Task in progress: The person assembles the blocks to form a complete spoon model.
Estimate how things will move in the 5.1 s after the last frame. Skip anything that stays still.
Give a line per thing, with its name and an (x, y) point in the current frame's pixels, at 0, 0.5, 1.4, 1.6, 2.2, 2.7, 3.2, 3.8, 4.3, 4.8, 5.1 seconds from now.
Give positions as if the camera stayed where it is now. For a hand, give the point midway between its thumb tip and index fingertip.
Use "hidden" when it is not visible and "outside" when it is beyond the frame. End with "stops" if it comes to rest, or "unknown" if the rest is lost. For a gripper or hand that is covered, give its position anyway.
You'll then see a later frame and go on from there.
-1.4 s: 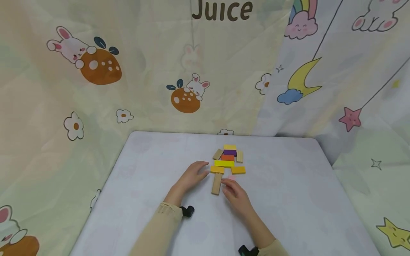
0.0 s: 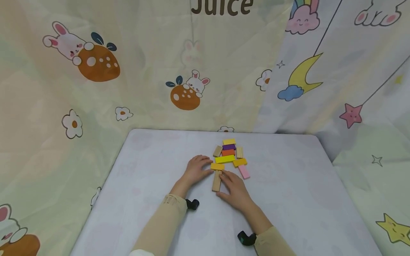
long plain wooden block: (217, 181) (216, 182) (215, 186) (212, 188) (209, 187) stops
golden orange block: (218, 166) (218, 167) (212, 169) stops
left hand: (214, 167) (214, 167) (208, 170) (208, 170) (207, 170) (206, 171) (206, 171) (206, 171) (205, 169) (208, 177) (209, 179)
right hand: (219, 185) (219, 187) (218, 190) (214, 191) (211, 190) (212, 190) (212, 189) (212, 189) (220, 184) (248, 177) (245, 179)

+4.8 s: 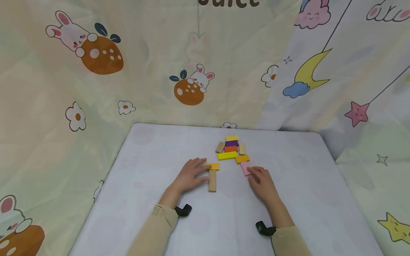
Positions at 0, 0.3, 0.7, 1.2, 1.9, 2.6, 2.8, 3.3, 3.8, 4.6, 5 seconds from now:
pink block: (245, 169) (245, 169) (243, 169) (243, 169) (243, 171) (223, 187) (217, 195) (213, 200) stops
right hand: (250, 174) (248, 176) (246, 173) (245, 171) (245, 172) (225, 188) (218, 195) (214, 202) stops

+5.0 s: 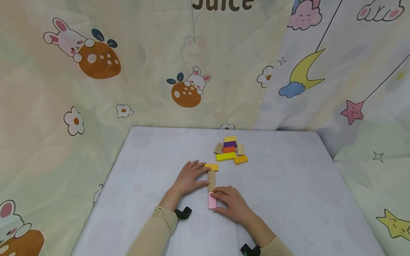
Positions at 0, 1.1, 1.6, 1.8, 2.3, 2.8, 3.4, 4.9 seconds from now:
golden orange block: (241, 159) (241, 159) (241, 159) (241, 159) (241, 159) (242, 160) (234, 169) (213, 219)
right hand: (212, 204) (245, 163) (245, 161) (244, 160) (244, 160) (245, 160) (235, 171) (215, 222)

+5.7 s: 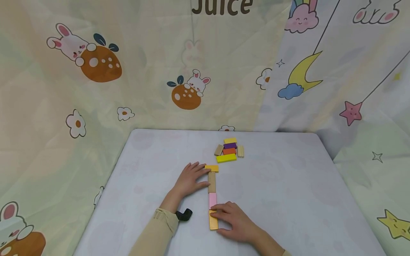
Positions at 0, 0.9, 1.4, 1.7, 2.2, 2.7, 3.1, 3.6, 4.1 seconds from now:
long bright yellow block: (226, 158) (226, 158) (226, 158) (226, 158) (226, 160) (226, 159) (226, 160) (218, 160) (213, 161)
right hand: (214, 225) (230, 188) (238, 164) (237, 163) (237, 162) (235, 160) (233, 160) (225, 161) (219, 162)

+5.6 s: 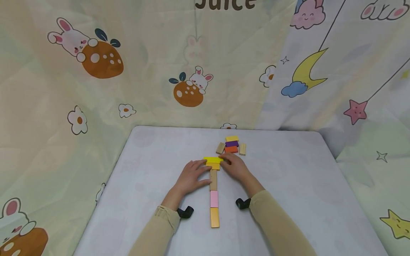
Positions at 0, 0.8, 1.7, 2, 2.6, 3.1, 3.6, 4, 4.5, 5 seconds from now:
right hand: (221, 160) (226, 150) (223, 149) (224, 151) (224, 153) (224, 153) (225, 153) (238, 150) (251, 149) (250, 148)

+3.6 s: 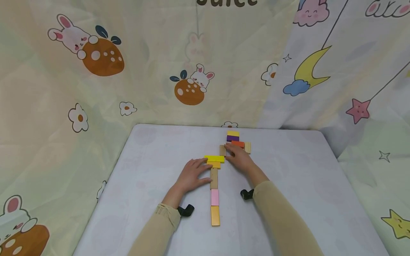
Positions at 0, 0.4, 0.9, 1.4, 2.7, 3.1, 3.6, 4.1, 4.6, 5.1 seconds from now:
short pale wooden block: (248, 147) (248, 147) (247, 147) (247, 147) (239, 148) (222, 148) (209, 148) (206, 149) stops
right hand: (226, 152) (239, 149) (252, 148) (251, 147) (242, 149) (225, 149) (212, 148) stops

